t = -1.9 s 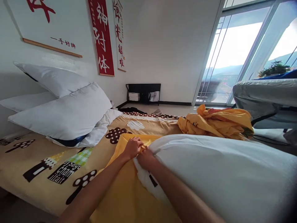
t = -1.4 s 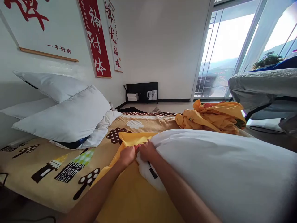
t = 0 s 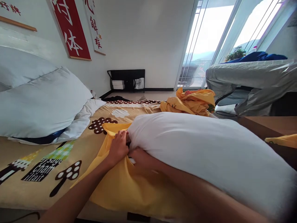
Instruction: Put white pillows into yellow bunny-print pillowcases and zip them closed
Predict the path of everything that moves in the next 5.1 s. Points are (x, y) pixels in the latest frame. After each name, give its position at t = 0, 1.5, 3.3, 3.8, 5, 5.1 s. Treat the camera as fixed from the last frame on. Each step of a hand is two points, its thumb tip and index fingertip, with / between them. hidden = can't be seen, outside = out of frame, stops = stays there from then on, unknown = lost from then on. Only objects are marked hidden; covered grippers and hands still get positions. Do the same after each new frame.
white pillow: hidden hidden (208, 148) (202, 150) (200, 148) (200, 148)
yellow bunny-print pillowcase: (123, 177) (115, 166) (137, 167) (124, 153) (122, 141) (127, 144)
left hand: (124, 146)/(129, 136) (137, 123)/(139, 121) (159, 145)/(151, 151) (158, 153)/(151, 159) (156, 117)/(157, 117) (154, 121)/(156, 121)

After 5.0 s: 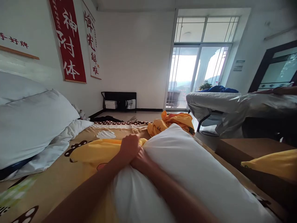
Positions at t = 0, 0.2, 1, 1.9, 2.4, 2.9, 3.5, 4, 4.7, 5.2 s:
white pillow: (180, 179) (180, 179) (175, 180) (177, 179) (178, 178) (160, 183) (164, 184) (156, 190) (158, 196) (153, 202)
yellow bunny-print pillowcase: (95, 173) (101, 177) (98, 198) (94, 189) (84, 196) (78, 192) (69, 202) (71, 192) (72, 182) (64, 187)
left hand: (135, 143)/(137, 143) (134, 148)/(137, 147) (124, 149)/(124, 154) (128, 209)/(132, 201) (133, 163)/(121, 181) (126, 189)/(113, 195) (141, 192)/(134, 206) unknown

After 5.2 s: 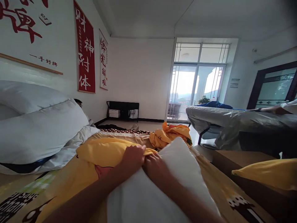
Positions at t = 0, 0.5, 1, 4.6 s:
white pillow: (155, 186) (152, 189) (159, 189) (139, 148)
yellow bunny-print pillowcase: (95, 170) (95, 177) (103, 184) (109, 176)
left hand: (141, 154)/(143, 155) (148, 150)/(148, 152) (130, 156)/(130, 157) (124, 144)/(132, 136)
right hand: (145, 163)/(142, 158) (155, 166)/(158, 171) (169, 162)/(168, 162) (126, 174)/(126, 165)

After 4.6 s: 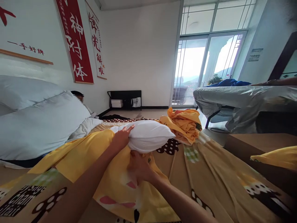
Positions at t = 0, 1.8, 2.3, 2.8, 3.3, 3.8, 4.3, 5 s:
white pillow: (142, 138) (147, 166) (144, 169) (141, 172) (136, 175) (147, 179) (142, 170) (135, 162)
yellow bunny-print pillowcase: (109, 170) (77, 177) (80, 172) (76, 163) (70, 160) (81, 164) (84, 170) (78, 176)
left hand: (125, 135)/(133, 125) (124, 151)/(126, 150) (125, 124)/(126, 125) (127, 128)/(128, 130) (132, 127)/(131, 129) (125, 145)/(126, 147) (121, 150)/(124, 143) (125, 209)/(119, 204)
right hand: (130, 166)/(128, 157) (159, 147)/(160, 142) unknown

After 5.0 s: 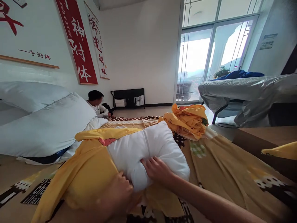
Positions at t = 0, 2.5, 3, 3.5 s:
white pillow: (142, 158) (146, 107) (140, 163) (135, 173)
yellow bunny-print pillowcase: (90, 170) (121, 120) (126, 128) (129, 133)
left hand: (135, 201)/(128, 197) (119, 113)/(120, 120) unknown
right hand: (146, 166)/(141, 161) (134, 114)/(117, 100) (129, 201)/(127, 201) unknown

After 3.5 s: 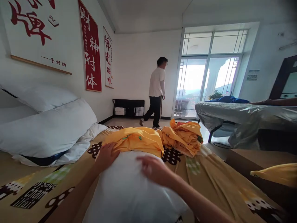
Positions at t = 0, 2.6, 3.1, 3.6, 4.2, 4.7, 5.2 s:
white pillow: (132, 183) (140, 194) (139, 184) (134, 183) (133, 183) (133, 184) (135, 182)
yellow bunny-print pillowcase: (132, 141) (135, 146) (135, 146) (135, 149) stops

